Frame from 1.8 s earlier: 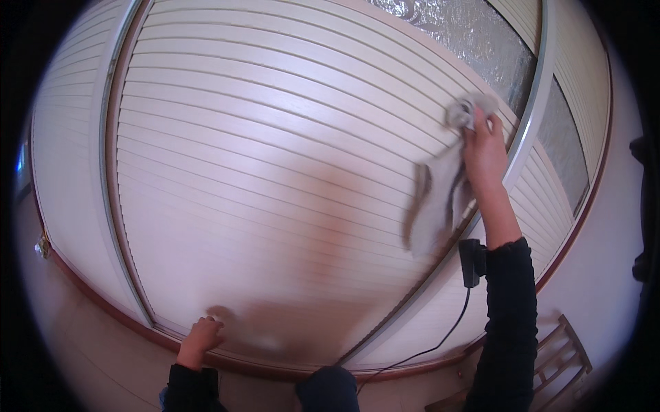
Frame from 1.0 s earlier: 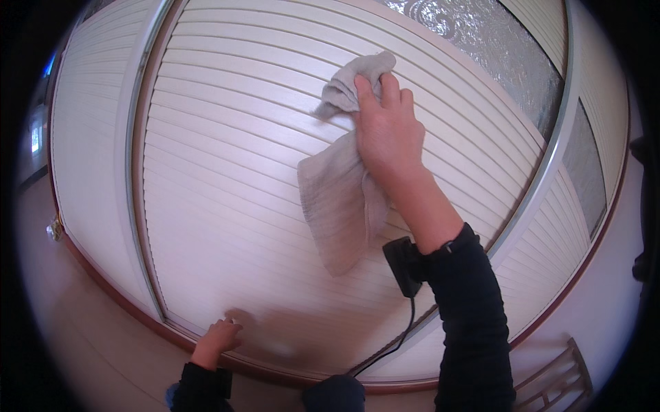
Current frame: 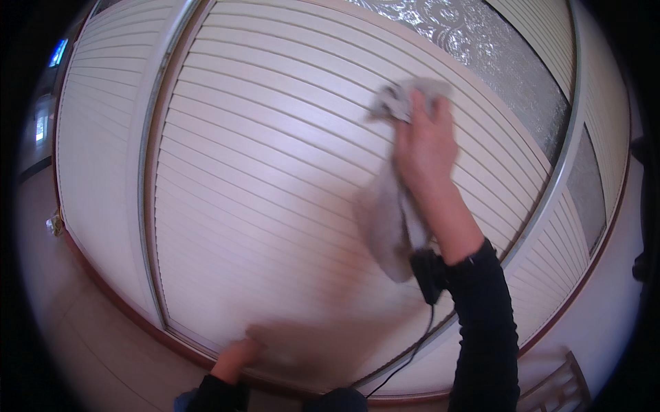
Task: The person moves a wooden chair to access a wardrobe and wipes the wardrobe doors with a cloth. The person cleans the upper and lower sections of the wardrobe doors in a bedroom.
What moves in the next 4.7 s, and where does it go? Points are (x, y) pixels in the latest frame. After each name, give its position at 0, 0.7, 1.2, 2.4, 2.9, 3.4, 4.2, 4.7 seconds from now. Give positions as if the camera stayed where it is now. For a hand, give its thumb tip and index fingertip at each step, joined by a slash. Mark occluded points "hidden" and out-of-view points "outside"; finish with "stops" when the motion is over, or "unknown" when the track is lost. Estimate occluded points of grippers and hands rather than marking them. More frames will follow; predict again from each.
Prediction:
light gray cleaning cloth: (390, 183) (458, 187) (392, 154) (288, 301) (336, 239) (189, 248) (422, 280) (297, 216)
left hand: (260, 360)/(262, 349) (238, 362)/(238, 353) (245, 357)/(245, 349) (217, 358)/(215, 345) (228, 362)/(228, 349) (219, 357)/(218, 346) (227, 362)/(229, 351) (241, 361)/(245, 349)
right hand: (405, 124)/(417, 97) (499, 140)/(505, 118) (414, 78)/(417, 51) (293, 281)/(286, 271) (360, 190)/(340, 162) (181, 209)/(173, 194) (453, 261)/(454, 236) (305, 220)/(302, 200)

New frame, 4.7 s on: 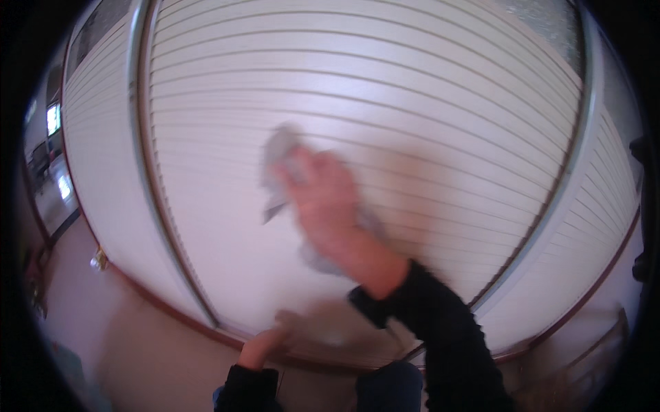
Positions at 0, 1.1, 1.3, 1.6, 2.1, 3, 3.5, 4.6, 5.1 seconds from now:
light gray cleaning cloth: (294, 191) (461, 284) (459, 284) (466, 264) (300, 156) (508, 220) (291, 101) (279, 308) (338, 329)
left hand: (288, 345)/(291, 333) (282, 354)/(287, 345) (282, 357)/(286, 347) (292, 355)/(295, 345) (293, 350)/(298, 342) (280, 358)/(280, 352) (307, 355)/(304, 352) (275, 356)/(274, 350) (291, 352)/(291, 343)
right hand: (304, 193)/(295, 172) (464, 289)/(490, 267) (461, 290)/(491, 271) (468, 258)/(501, 238) (224, 159)/(212, 130) (529, 182)/(545, 159) (282, 76)/(259, 47) (256, 324)/(251, 315) (328, 336)/(319, 330)

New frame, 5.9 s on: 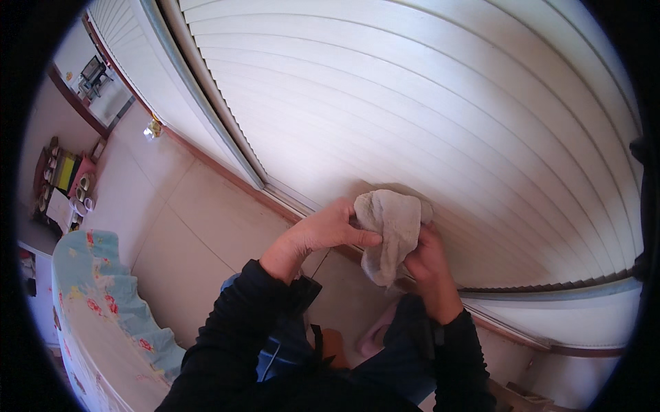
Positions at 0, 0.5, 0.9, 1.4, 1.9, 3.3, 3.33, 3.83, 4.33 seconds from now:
light gray cleaning cloth: (391, 229) (378, 229) (378, 224) (391, 240) (403, 239) (403, 231) (403, 230) (401, 230) (399, 235)
left hand: (381, 241)/(389, 223) (366, 226)/(376, 208) (368, 217)/(376, 204) (393, 228)/(398, 216) (392, 231)/(387, 217) (403, 259)/(395, 212) (402, 258)/(394, 212) (392, 232)/(393, 214) (394, 233)/(391, 219)
right hand: (409, 220)/(401, 205) (413, 223)/(405, 210) (407, 237)/(401, 213) (397, 243)/(393, 215) (414, 231)/(408, 216) (405, 233)/(402, 218) (405, 232)/(403, 217) (396, 236)/(395, 228) (395, 235)/(394, 227)

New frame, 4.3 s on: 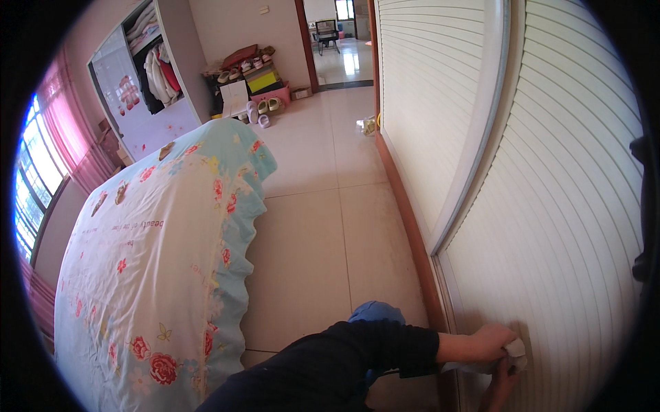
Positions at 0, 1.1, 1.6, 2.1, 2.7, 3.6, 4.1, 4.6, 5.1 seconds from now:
light gray cleaning cloth: (503, 358) (492, 354) (494, 357) (496, 356) (499, 337) (494, 362) (490, 368) stops
left hand: (502, 355)/(508, 344) (510, 345)/(517, 330) (513, 343)/(516, 331) (512, 338)/(520, 324) (516, 314)/(515, 303) (503, 335)/(507, 326) (495, 362)/(497, 352) (510, 345)/(507, 341) (490, 364)/(506, 355)
right hand: (504, 357)/(502, 352) (500, 356)/(509, 343) (507, 353)/(512, 344) (511, 359)/(517, 347) (497, 362)/(504, 351) (520, 365)/(514, 348) (515, 358)/(508, 350) (505, 358)/(498, 355) (502, 357)/(500, 350)

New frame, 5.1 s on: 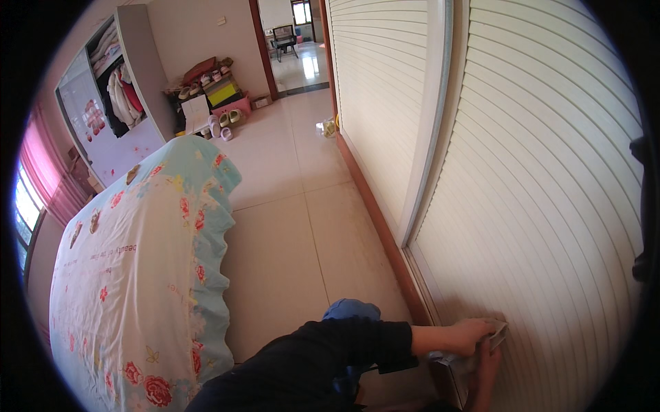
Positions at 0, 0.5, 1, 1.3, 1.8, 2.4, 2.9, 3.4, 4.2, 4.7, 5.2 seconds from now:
light gray cleaning cloth: (474, 350) (475, 350) (479, 349) (475, 353) (470, 347) (467, 352) (469, 350) (462, 351) (456, 356) (472, 345) (484, 325)
left hand: (476, 346)/(491, 335) (476, 349)/(491, 339) (471, 341)/(474, 335) (472, 352)/(475, 346) (485, 322)/(481, 318) (484, 346)/(480, 337) (490, 329)/(485, 328) (491, 333)/(480, 336) (488, 339)/(485, 329) (483, 356)/(484, 327) (479, 323)/(484, 320)
right hand: (488, 338)/(485, 331) (487, 336)/(484, 332) (493, 342)/(492, 335) (493, 340)/(489, 336) (490, 339)/(484, 336) (483, 341)/(479, 337) (487, 339)/(480, 338) (484, 340)/(475, 336) (468, 351)/(476, 334) (487, 348)/(491, 324) (479, 345)/(490, 326)

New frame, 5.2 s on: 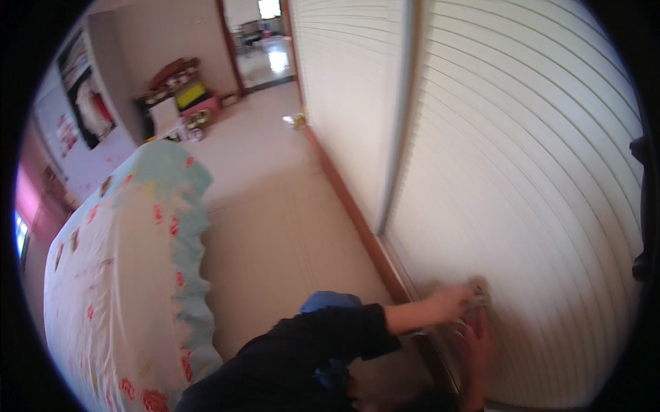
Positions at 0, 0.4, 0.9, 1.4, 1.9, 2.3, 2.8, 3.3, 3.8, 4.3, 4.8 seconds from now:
light gray cleaning cloth: (468, 307) (469, 326) hidden (588, 281) (610, 348) (564, 210) (553, 327) (514, 140) (452, 169) (518, 268) (453, 129)
left hand: (463, 305)/(468, 302) (461, 337)/(475, 336) (508, 296)/(523, 249) (504, 294)/(517, 255) (491, 283)/(510, 253) (491, 285)/(511, 253) (479, 272)/(485, 223) (481, 273)/(492, 223) (420, 205)/(412, 198) (447, 221)/(438, 216) (394, 187)/(396, 188)
right hand: (466, 328)/(475, 307) (433, 335)/(443, 319) (570, 364)/(594, 347) (562, 264)/(585, 243) (591, 349)/(612, 336) (547, 222)/(562, 198) (538, 329)/(562, 303) (503, 161)/(506, 133) (447, 189)/(443, 171) (526, 282)/(523, 263) (445, 156)/(444, 131)

